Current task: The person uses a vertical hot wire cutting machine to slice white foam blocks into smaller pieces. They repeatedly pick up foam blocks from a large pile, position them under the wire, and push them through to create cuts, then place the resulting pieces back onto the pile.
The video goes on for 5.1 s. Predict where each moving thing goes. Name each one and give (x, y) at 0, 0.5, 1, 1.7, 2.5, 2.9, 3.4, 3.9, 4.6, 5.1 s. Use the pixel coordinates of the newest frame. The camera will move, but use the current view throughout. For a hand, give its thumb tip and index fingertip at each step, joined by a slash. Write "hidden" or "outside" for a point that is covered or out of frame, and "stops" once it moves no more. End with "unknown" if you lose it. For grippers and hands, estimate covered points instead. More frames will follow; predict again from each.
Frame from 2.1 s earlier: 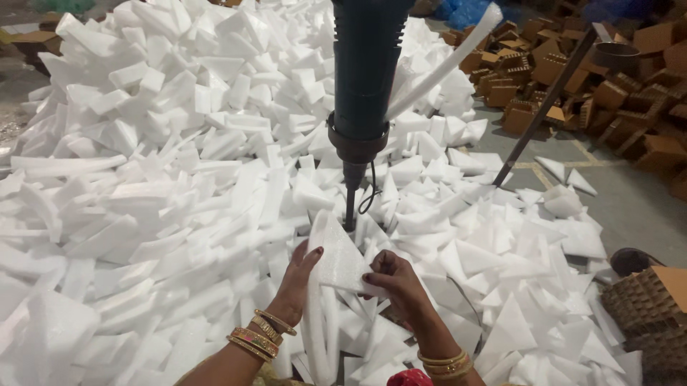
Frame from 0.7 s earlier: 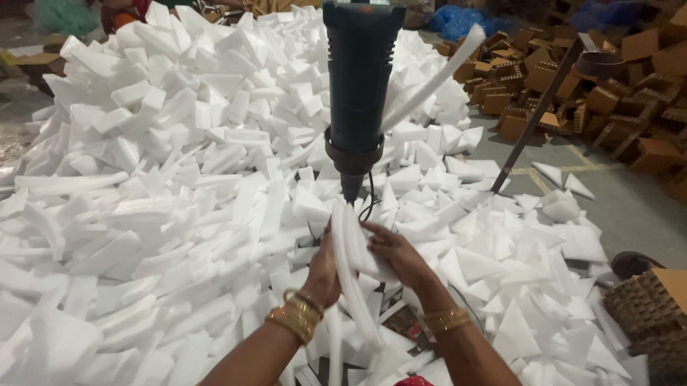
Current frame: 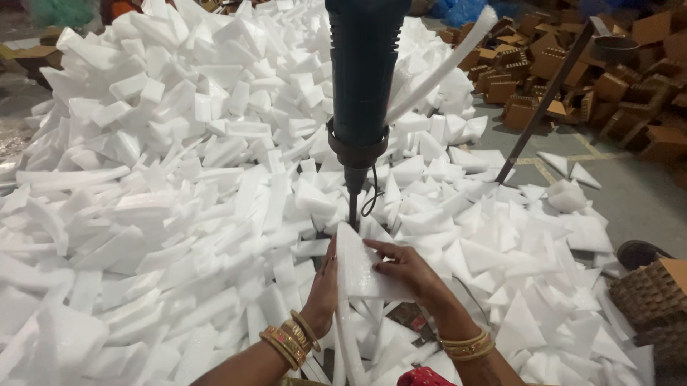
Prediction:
long white foam strip: (345, 311) (317, 304) (290, 289) (354, 311) (341, 311) (349, 306) (353, 309) (350, 264) (339, 311) (337, 313)
white foam triangle: (370, 273) (341, 276) (310, 317) (371, 351) (367, 329) (376, 330) (379, 333) (378, 286) (366, 330) (365, 338)
white foam triangle: hidden hidden hidden (516, 274) (391, 284) (376, 276) (376, 279) (372, 236) (364, 272) (369, 280)
left hand: (335, 257)/(339, 235) (314, 262)/(313, 241) (299, 262)/(297, 249) (362, 297)/(369, 281) (347, 273)/(348, 253) (351, 274)/(347, 246) (353, 278)/(351, 247) (339, 223)/(347, 206) (335, 268)/(335, 246) (342, 275)/(341, 249)
right hand: (377, 268)/(365, 243) (354, 288)/(356, 265) (427, 276)/(435, 265) (509, 293)/(535, 275) (412, 279)/(395, 268) (395, 279)/(387, 253) (392, 281)/(383, 256) (381, 231)/(370, 215) (375, 271)/(365, 247) (390, 267)/(379, 249)

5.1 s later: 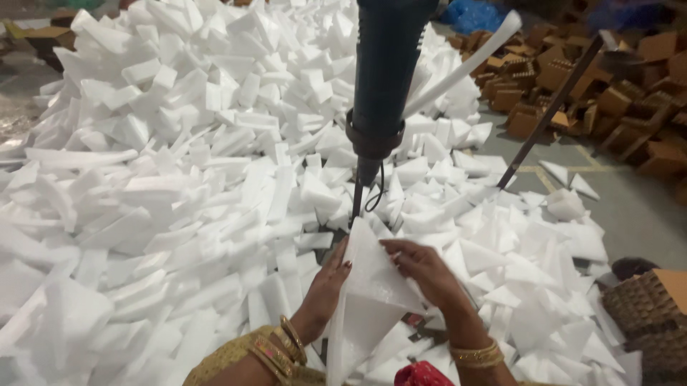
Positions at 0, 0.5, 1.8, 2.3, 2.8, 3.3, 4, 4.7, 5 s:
long white foam strip: (341, 300) (324, 288) (335, 183) (333, 274) (318, 282) (73, 274) hidden hidden hidden
white foam triangle: (368, 325) (359, 308) (335, 145) (338, 224) (325, 229) (77, 225) hidden hidden hidden
white foam triangle: (374, 270) (351, 249) (367, 199) (355, 269) (342, 276) (146, 254) hidden hidden hidden
white foam triangle: hidden hidden hidden hidden hidden hidden hidden (415, 294) (392, 251)
left hand: (348, 263)/(347, 239) (317, 251)/(317, 233) (318, 165)/(333, 159) (313, 237)/(330, 237) (291, 240)/(304, 236) (75, 276)/(94, 263) (236, 347)/(210, 338) (234, 325)/(218, 308) (257, 274)/(249, 251)
right hand: (395, 258)/(384, 241) (405, 255)/(384, 255) (390, 161)/(386, 163) (367, 238)/(369, 229) (372, 245)/(371, 231) (401, 263)/(403, 262) (415, 285)/(418, 285) (423, 289)/(425, 288) (409, 261)/(404, 251)

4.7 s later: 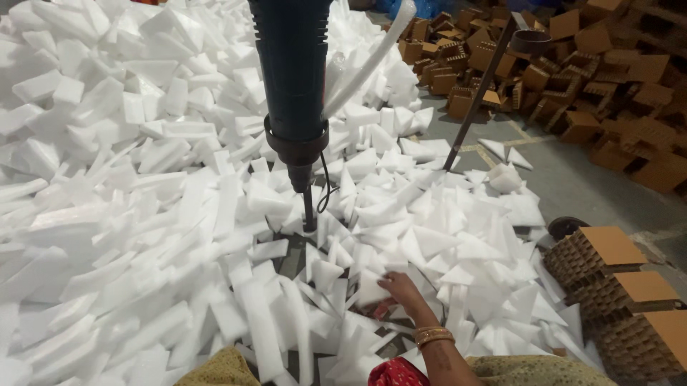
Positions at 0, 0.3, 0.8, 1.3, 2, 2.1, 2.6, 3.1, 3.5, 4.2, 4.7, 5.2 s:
long white foam strip: hidden (205, 287) (278, 289) (294, 304) (286, 318) (287, 319) (291, 319) (298, 293) (297, 264) (286, 322) (245, 315) (236, 320)
white foam triangle: (371, 288) (340, 252) (308, 272) (317, 283) (314, 280) (315, 280) (316, 282) (311, 253) (313, 227) (306, 279) (262, 314) (262, 338)
left hand: (186, 361)/(165, 347) (200, 304)/(188, 280) (280, 273)/(277, 259) (264, 270)/(290, 266) (289, 283)/(278, 245) (291, 285)/(279, 246) (294, 285)/(280, 249) (273, 238)/(287, 222) (276, 215)/(286, 195) (274, 281)/(270, 252) (241, 266)/(238, 255) (245, 269)/(239, 256)
right hand: (378, 282)/(381, 280) (357, 260)/(352, 250) (320, 277)/(313, 248) (310, 287)/(302, 257) (329, 279)/(315, 252) (330, 280)/(316, 253) (330, 280)/(317, 255) (320, 248)/(309, 224) (320, 220)/(310, 201) (315, 278)/(302, 253) (287, 309)/(283, 296) (376, 281)/(382, 268)

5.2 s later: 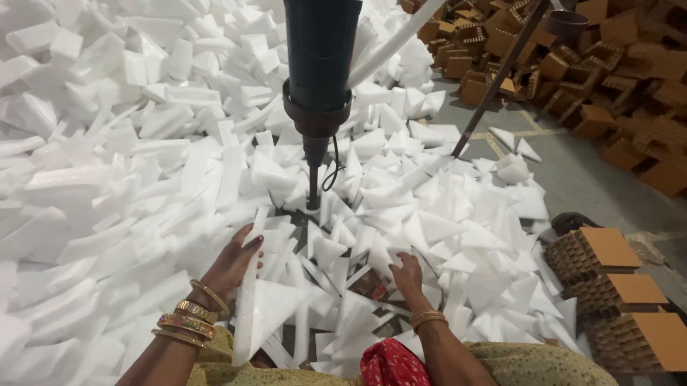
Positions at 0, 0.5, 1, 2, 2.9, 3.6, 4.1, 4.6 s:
long white foam strip: (249, 287) (262, 303) (282, 290) (296, 264) (290, 293) hidden hidden hidden
white foam triangle: (274, 307) (285, 324) (312, 308) (329, 279) (317, 310) hidden hidden hidden
white foam triangle: (382, 261) (380, 258) (312, 257) (320, 224) (313, 251) hidden hidden hidden
left hand: (262, 239)/(256, 225) (276, 250)/(276, 239) (280, 239)/(276, 214) (287, 210)/(295, 192) (282, 240)/(280, 217) outside (170, 367)/(136, 354) (186, 318)/(157, 307)
right hand: (387, 264)/(393, 252) (380, 264)/(383, 261) (329, 260)/(319, 228) (332, 222)/(322, 197) (323, 249)/(309, 225) (396, 306)/(404, 299) (399, 321)/(408, 312) (377, 280)/(381, 270)

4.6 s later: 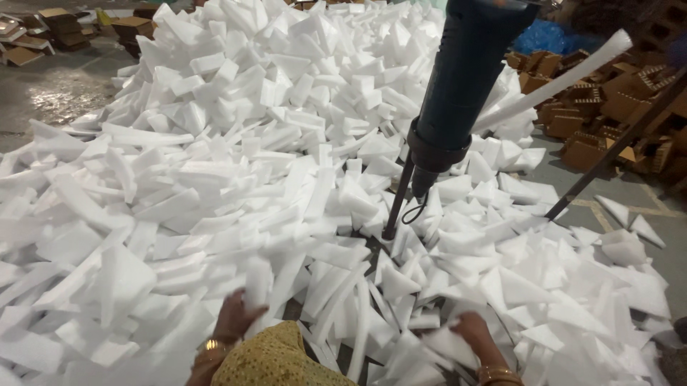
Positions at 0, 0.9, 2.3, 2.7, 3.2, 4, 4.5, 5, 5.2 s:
long white foam strip: (258, 287) (379, 299) (379, 313) (386, 291) (397, 281) (363, 274) (343, 271) (346, 271) (348, 269)
white foam triangle: (451, 345) (403, 274) (411, 284) (412, 262) (427, 253) (379, 287) (371, 297) stops
left hand: (266, 308)/(245, 290) (374, 267)/(372, 243) (384, 273)/(384, 248) (385, 248)/(393, 234) (397, 230)/(405, 223) (362, 246)/(369, 248) (355, 249)/(354, 231) (362, 248)/(356, 236) (365, 246)/(358, 236)
right hand: (446, 327)/(452, 318) (409, 277)/(413, 265) (418, 280)/(419, 254) (420, 256)/(418, 234) (431, 244)/(429, 222) (393, 294)/(396, 281) (470, 316)/(489, 297) (493, 353)/(510, 339) (494, 355)/(509, 340)

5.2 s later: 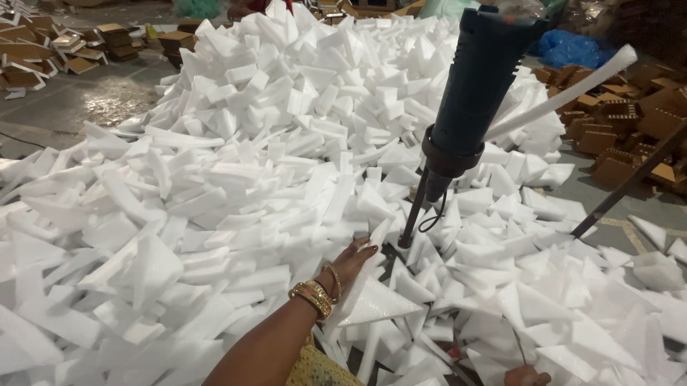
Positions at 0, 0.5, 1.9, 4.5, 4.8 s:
long white foam strip: (360, 273) (357, 284) (389, 315) hidden hidden
white foam triangle: (379, 302) (376, 312) (418, 341) hidden hidden
white foam triangle: hidden (516, 269) (425, 286) hidden hidden
left hand: (377, 251)/(371, 241) (373, 259)/(372, 251) (400, 292)/(402, 251) (341, 234)/(333, 229) (350, 316)/(340, 302)
right hand: (506, 373)/(522, 359) (521, 290)/(543, 270) (447, 297)/(437, 270) (467, 384)/(478, 365) outside/(494, 369)

